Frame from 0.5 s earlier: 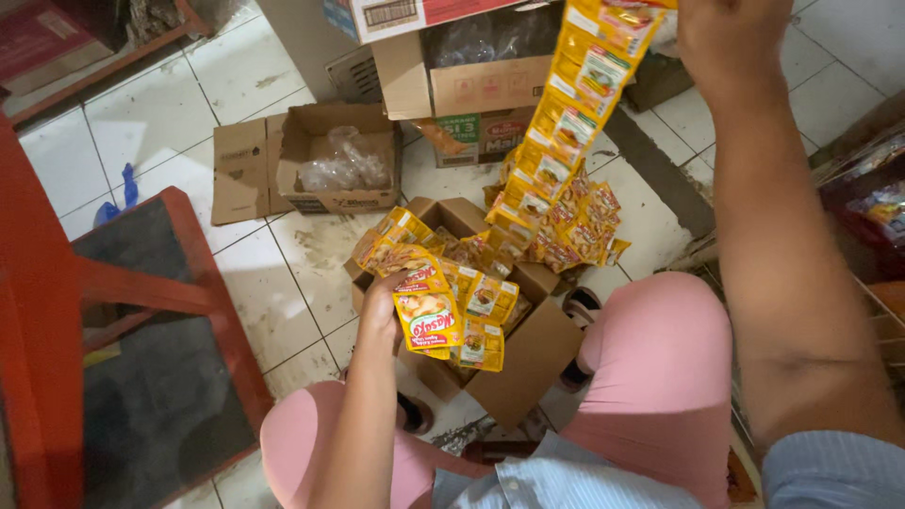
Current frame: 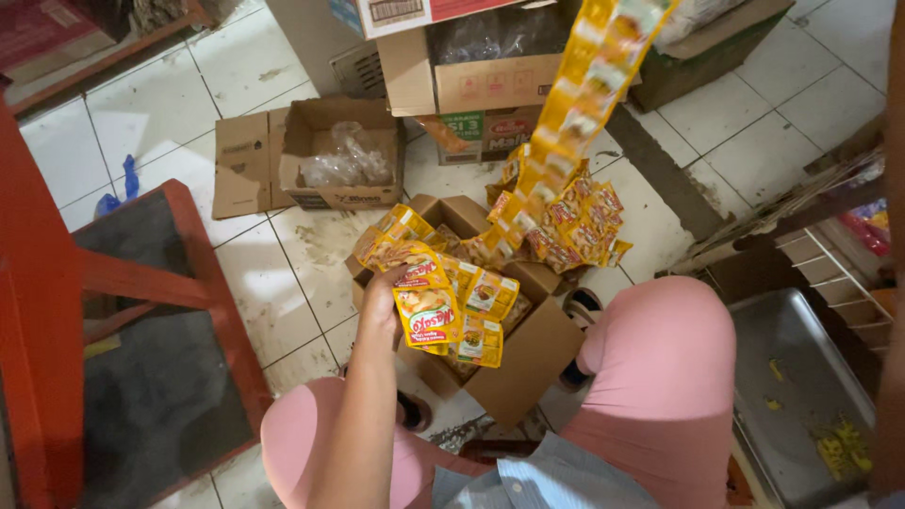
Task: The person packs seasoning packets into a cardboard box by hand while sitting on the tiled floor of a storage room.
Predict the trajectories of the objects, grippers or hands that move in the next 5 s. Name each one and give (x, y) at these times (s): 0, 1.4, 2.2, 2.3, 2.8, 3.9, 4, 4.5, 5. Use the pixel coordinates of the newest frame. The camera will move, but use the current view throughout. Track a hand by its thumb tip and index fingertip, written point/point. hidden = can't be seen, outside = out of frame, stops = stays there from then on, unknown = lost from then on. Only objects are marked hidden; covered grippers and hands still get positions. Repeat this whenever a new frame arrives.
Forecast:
long single strip of yellow seasoning packets: (577, 102) (531, 184) stops
wide folded sheet of yellow Masako seasoning packets: (436, 290) (428, 277) (450, 278) (451, 280) (460, 262) (460, 266) (456, 268) (439, 275) (439, 253)
left hand: (408, 266)/(411, 252) (392, 257)/(406, 243) (421, 254)/(424, 244) (415, 248)/(424, 243) (457, 270)/(414, 236) (474, 272)/(430, 224) (457, 266)/(435, 224) (435, 276)/(439, 241) (452, 272)/(453, 239)
right hand: outside (487, 267)/(482, 277) (492, 257)/(471, 249) (494, 265)/(471, 251) (485, 221)/(496, 223) (482, 224)/(483, 218) (483, 222)/(486, 216) (475, 260)/(464, 248) (476, 266)/(464, 241)

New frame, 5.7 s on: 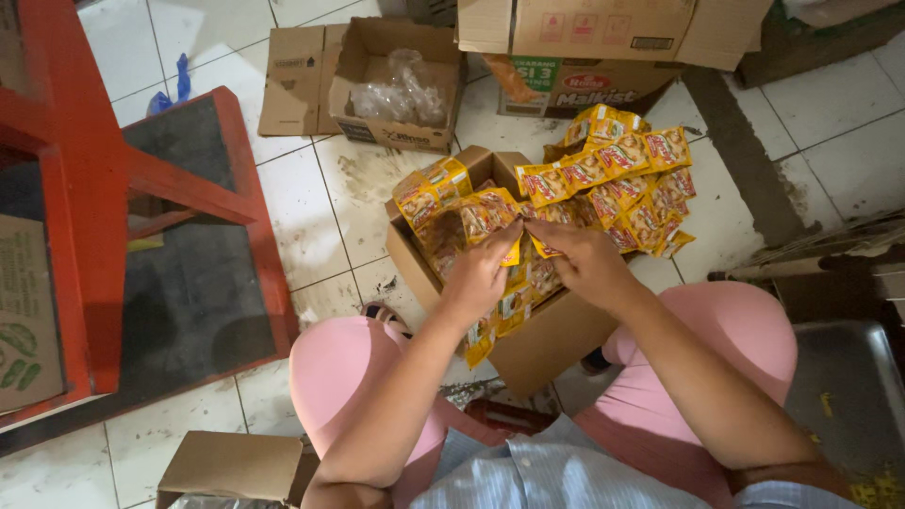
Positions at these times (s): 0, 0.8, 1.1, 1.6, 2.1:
wide folded sheet of yellow Masako seasoning packets: (498, 235) (498, 240) (500, 248) (468, 216) (496, 203)
left hand: (502, 265)/(518, 223) (484, 228)/(490, 203) (482, 240)/(492, 220) (514, 129)/(515, 132) outside
right hand: (558, 258)/(529, 224) (528, 262)/(520, 227) (532, 252)/(534, 193) (535, 224)/(538, 171) (808, 71)/(739, 82)

